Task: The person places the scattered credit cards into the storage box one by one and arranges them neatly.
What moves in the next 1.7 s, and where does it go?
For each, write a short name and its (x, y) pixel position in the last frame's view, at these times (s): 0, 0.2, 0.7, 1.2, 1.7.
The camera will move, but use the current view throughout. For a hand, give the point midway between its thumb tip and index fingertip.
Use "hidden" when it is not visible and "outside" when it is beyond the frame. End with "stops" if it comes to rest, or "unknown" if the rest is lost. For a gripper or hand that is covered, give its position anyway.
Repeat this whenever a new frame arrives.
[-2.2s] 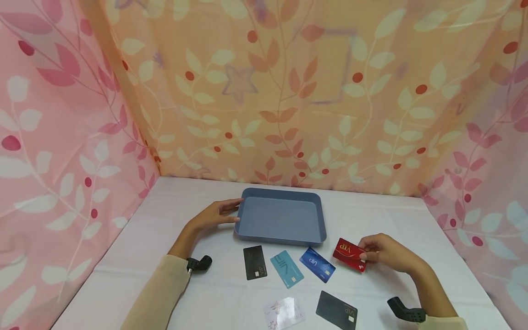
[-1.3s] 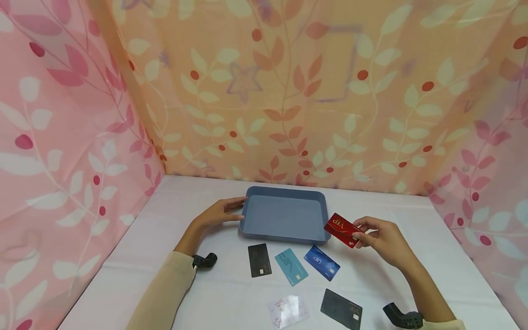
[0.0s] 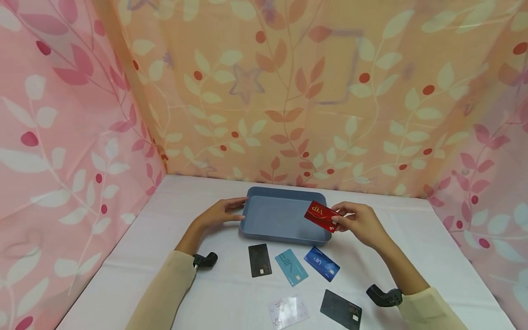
red VIP card: (323, 216) (317, 213) (305, 208) (297, 204) (285, 204)
right hand: (331, 216) (326, 213) (314, 206) (303, 201) (291, 199)

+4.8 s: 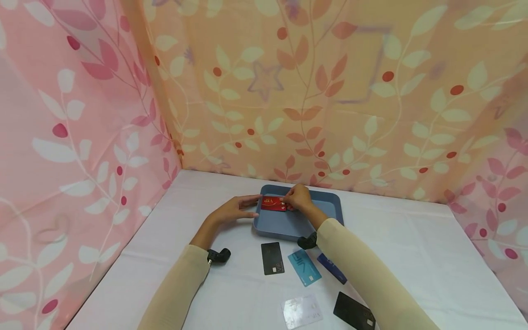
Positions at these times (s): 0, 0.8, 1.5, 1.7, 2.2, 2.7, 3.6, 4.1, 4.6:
right hand: (282, 201) (283, 200) (290, 198) (291, 201) (298, 207) (309, 216) (334, 242) (345, 268) (348, 298)

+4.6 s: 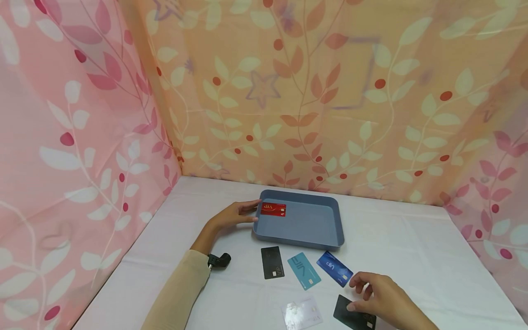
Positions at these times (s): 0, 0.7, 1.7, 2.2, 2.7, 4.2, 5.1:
black card: (355, 314) (354, 313) (354, 313) (354, 312) (350, 296) (332, 234) (321, 223)
right hand: (347, 299) (355, 321) (358, 322) (358, 316) (357, 301) (340, 233) (326, 218)

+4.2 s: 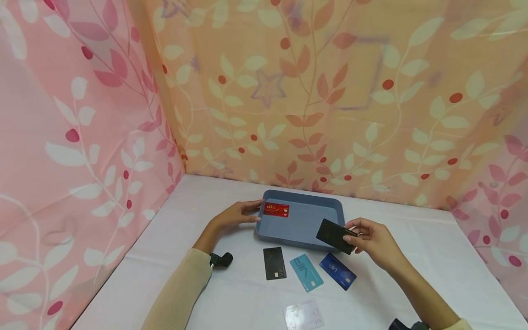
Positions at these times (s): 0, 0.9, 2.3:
black card: (337, 237) (325, 225) (309, 216)
right hand: (344, 235) (330, 220) (312, 208)

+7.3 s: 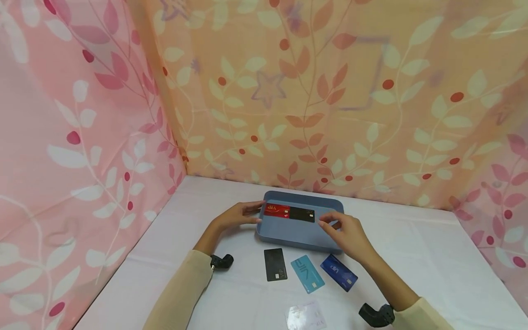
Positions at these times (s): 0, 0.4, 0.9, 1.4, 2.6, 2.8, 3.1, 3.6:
right hand: (319, 223) (327, 237) (336, 254) (344, 275) (353, 285) (351, 286) stops

